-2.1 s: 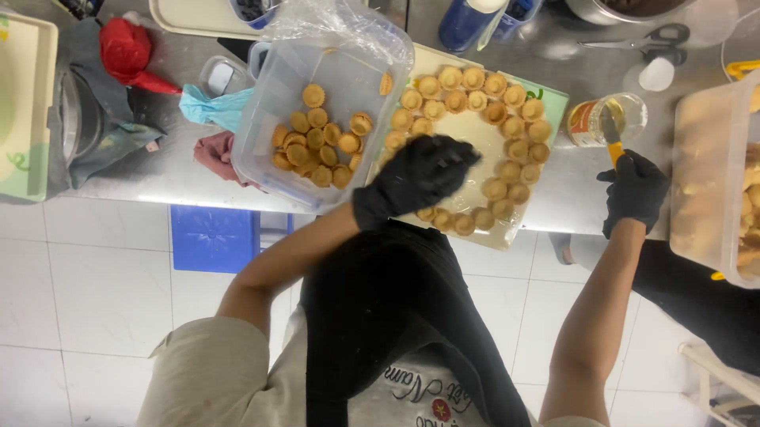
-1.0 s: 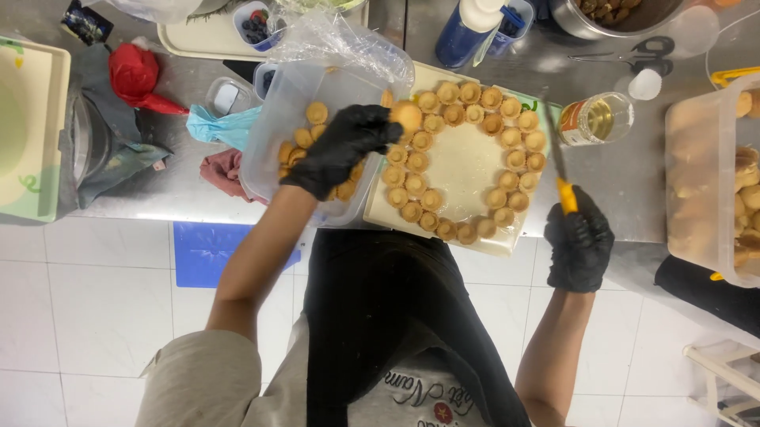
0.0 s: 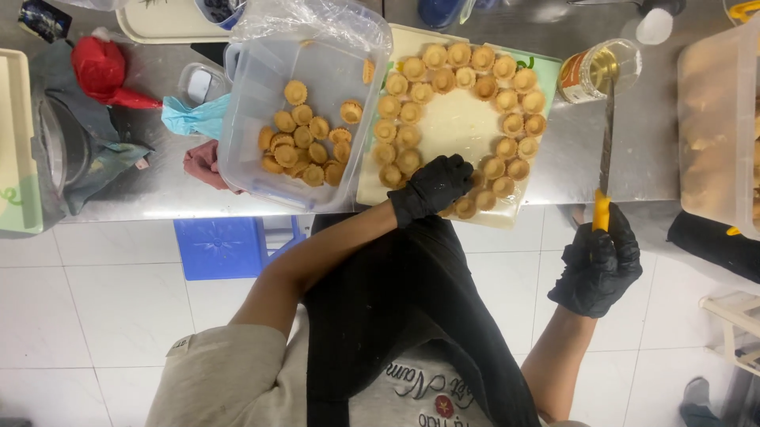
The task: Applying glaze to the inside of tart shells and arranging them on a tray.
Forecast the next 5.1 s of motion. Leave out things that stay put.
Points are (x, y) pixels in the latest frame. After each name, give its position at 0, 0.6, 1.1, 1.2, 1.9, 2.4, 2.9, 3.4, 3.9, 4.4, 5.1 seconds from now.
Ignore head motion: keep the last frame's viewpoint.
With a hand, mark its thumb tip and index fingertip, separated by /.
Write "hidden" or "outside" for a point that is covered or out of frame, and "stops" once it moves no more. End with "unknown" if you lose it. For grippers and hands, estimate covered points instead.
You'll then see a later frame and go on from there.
yellow-handled spatula knife: (603, 190) (600, 167) (597, 97) (595, 98) (602, 96) (599, 95) (599, 105) (532, 161) (527, 167) (515, 188) (578, 196)
jar of glaze: (598, 71) (598, 71) (598, 71) (598, 71) (585, 64) (591, 58) (594, 64) stops
tart shell: hidden hidden hidden hidden (303, 106) (316, 127) (409, 107) (466, 89) (461, 94) (462, 111) (447, 178)
left hand: (463, 187)/(468, 180) (465, 195)/(469, 186) (307, 125)/(309, 121) (306, 127)/(307, 124) (312, 138)/(302, 125) (297, 143)/(302, 121) (379, 116)/(389, 107) (449, 104)/(457, 101) (445, 114)/(449, 107) (440, 123)/(447, 115) (435, 188)/(435, 185)
right hand: (605, 238)/(610, 208) (603, 200)/(606, 182) (611, 107)/(603, 104) (617, 111)/(604, 110) (615, 111)/(605, 113) (612, 119)/(600, 117) (609, 135)/(598, 130) (548, 205)/(552, 182) (530, 221)/(537, 209) (525, 240)/(533, 226) (589, 238)/(588, 215)

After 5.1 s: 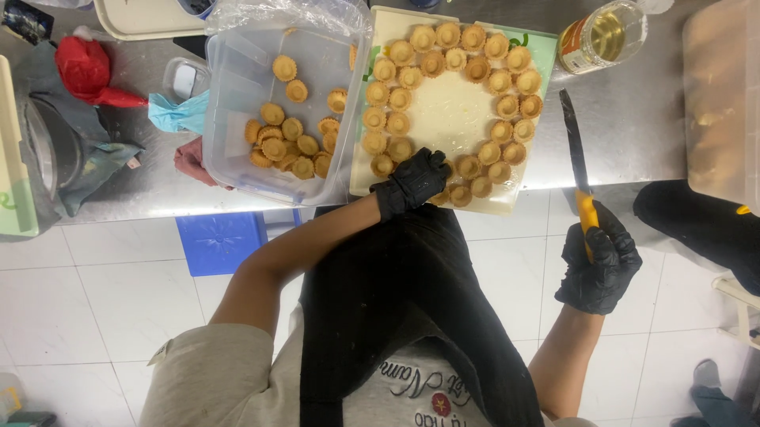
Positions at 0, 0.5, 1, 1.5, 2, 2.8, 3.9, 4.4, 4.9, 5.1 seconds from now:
yellow-handled spatula knife: (583, 187) (590, 178) (501, 157) (467, 155) (471, 154) (610, 88) (532, 149) (514, 164) (543, 165) (534, 171)
tart shell: hidden hidden hidden hidden hidden hidden (481, 70) (477, 96) (462, 123) (453, 94)
left hand: (436, 180)/(437, 177) (429, 170)/(438, 159) (427, 177)/(434, 164) (431, 178)/(431, 156) (430, 177)/(433, 155) (296, 110)/(294, 107) (468, 82)/(470, 84) (468, 105)/(472, 106) (464, 137)/(461, 129) (452, 116)/(453, 109)
right hand: (594, 232)/(593, 207) (601, 218)/(598, 198) (475, 184)/(484, 178) (453, 177)/(472, 175) (457, 176)/(474, 174) (615, 109)/(615, 102) (540, 188)/(550, 164) (514, 201)/(528, 184) (541, 204)/(554, 181) (537, 208)/(545, 186)

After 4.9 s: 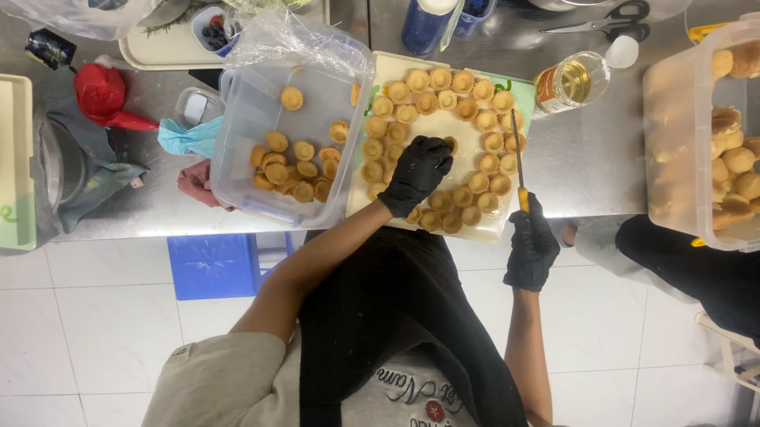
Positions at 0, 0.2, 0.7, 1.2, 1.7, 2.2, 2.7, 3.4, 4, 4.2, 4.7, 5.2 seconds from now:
yellow-handled spatula knife: (521, 184) (514, 189) (558, 166) (576, 105) (577, 105) (566, 118) (502, 181) (543, 204) (595, 140) (592, 88) (575, 98) (592, 93)
jar of glaze: (571, 82) (571, 82) (571, 82) (571, 82) (566, 77) (559, 64) (559, 64) (559, 64) (559, 64) (559, 64) (562, 59) (563, 55)
tart shell: (449, 145) (441, 119) stops
tart shell: (291, 98) (291, 98) (291, 98) (306, 108) (323, 118) (396, 96) (453, 105) (423, 124) stops
tart shell: hidden hidden hidden hidden hidden hidden hidden hidden hidden hidden (307, 129) (340, 108)
left hand: (450, 158)/(448, 151) (440, 139)/(441, 133) (445, 149)/(451, 125) (295, 100)/(293, 100) (322, 126)/(308, 117) (382, 110)/(387, 101) (442, 115)/(448, 108) (421, 139)/(421, 134) (320, 126)/(310, 130) (305, 151)/(303, 149) (311, 143)/(301, 140) (328, 124)/(336, 117)
right hand: (520, 219)/(531, 198) (517, 223)/(524, 203) (559, 197)/(561, 181) (586, 119)/(579, 120) (590, 118)/(580, 120) (578, 147)/(569, 128) (516, 223)/(520, 203) (553, 235)/(548, 220) (601, 167)/(593, 156) (598, 106)/(593, 98) (591, 116)/(574, 109) (595, 121)/(589, 108)

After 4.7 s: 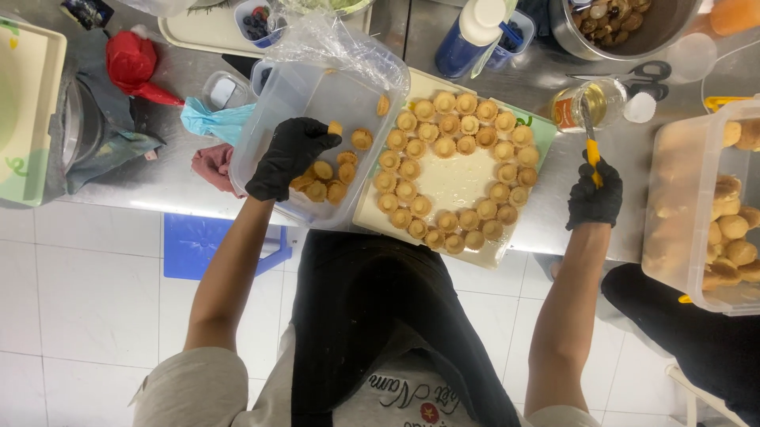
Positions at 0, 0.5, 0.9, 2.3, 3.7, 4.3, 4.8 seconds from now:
yellow-handled spatula knife: (591, 142) (610, 141) (529, 195) (616, 176) (548, 197) (520, 226) (548, 229)
tart shell: (335, 129) (377, 115) (477, 122) hidden hidden hidden (433, 160)
tart shell: hidden hidden hidden hidden (459, 128) (482, 139) (439, 181)
left hand: (337, 144)/(326, 138) (363, 128)/(371, 123) (459, 134)/(465, 130) (433, 180)/(437, 163) (436, 134)/(447, 134) (463, 148)/(468, 144) (433, 193)/(437, 190)
right hand: (604, 161)/(589, 152) (609, 167)/(604, 154) (537, 234)/(547, 209) (615, 203)/(619, 188) (559, 234)/(560, 208) (521, 265)/(533, 250) (557, 264)/(560, 241)

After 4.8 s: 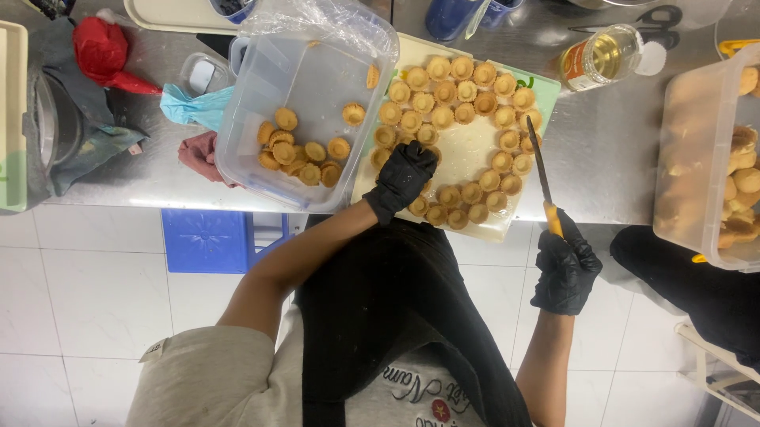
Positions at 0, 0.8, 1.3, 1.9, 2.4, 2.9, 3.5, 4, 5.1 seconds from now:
yellow-handled spatula knife: (547, 199) (611, 80) (623, 94) (535, 174) (549, 191) (546, 192) (615, 125) (610, 84) (517, 189)
tart shell: hidden hidden hidden (487, 99) (493, 123) (443, 171) (438, 175) stops
tart shell: hidden hidden hidden (335, 147) (335, 147) (335, 147) (335, 147) hidden (471, 112)
left hand: (426, 168)/(430, 166) (344, 125)/(343, 112) (318, 146)/(314, 143) (460, 114)/(473, 103) (472, 139)/(478, 130) (436, 182)/(436, 178) (325, 113)/(323, 105) (341, 151)/(340, 149) (457, 127)/(462, 119)
right hand: (558, 236)/(561, 211) (622, 90)/(616, 87) (637, 115)/(621, 109) (555, 212)/(553, 188) (545, 231)/(552, 219) (548, 228)/(558, 204) (622, 149)/(616, 137) (630, 96)/(616, 95) (520, 232)/(532, 214)

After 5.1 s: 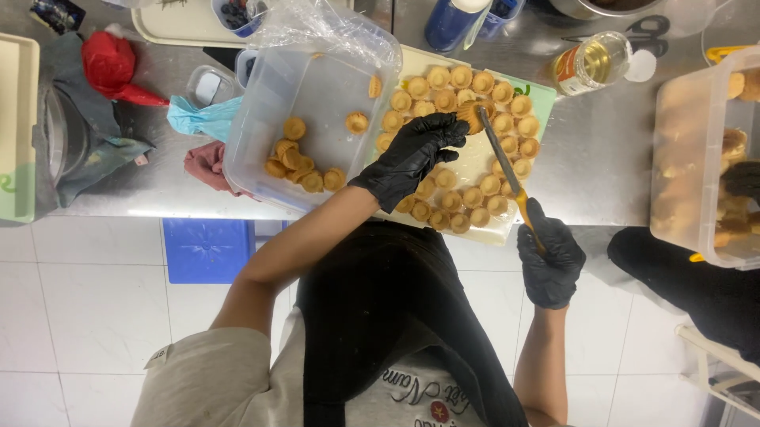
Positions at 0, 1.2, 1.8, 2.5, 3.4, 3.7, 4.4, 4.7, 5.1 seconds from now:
yellow-handled spatula knife: (517, 190) (564, 199) (608, 99) (614, 112) (551, 210) (546, 209) (579, 224) (575, 214) (554, 188)
tart shell: (470, 117) hidden (460, 180) stops
tart shell: hidden hidden hidden (330, 73) (507, 106) (518, 124) (475, 160) (474, 162) (471, 166)
left hand: (457, 131)/(462, 124) (456, 195)/(459, 183) (340, 117)/(344, 101) (336, 87)/(333, 84) (478, 118)/(488, 107) (480, 134)/(494, 121) (464, 159)/(463, 159) (469, 169)/(484, 166) (306, 138)/(297, 131)
right hand: (521, 232)/(532, 213) (569, 238)/(578, 213) (621, 109)/(611, 111) (623, 139)/(610, 131) (558, 255)/(566, 243) (577, 252)/(560, 232) (596, 257)/(583, 245) (589, 244)/(578, 236) (569, 216)/(554, 204)

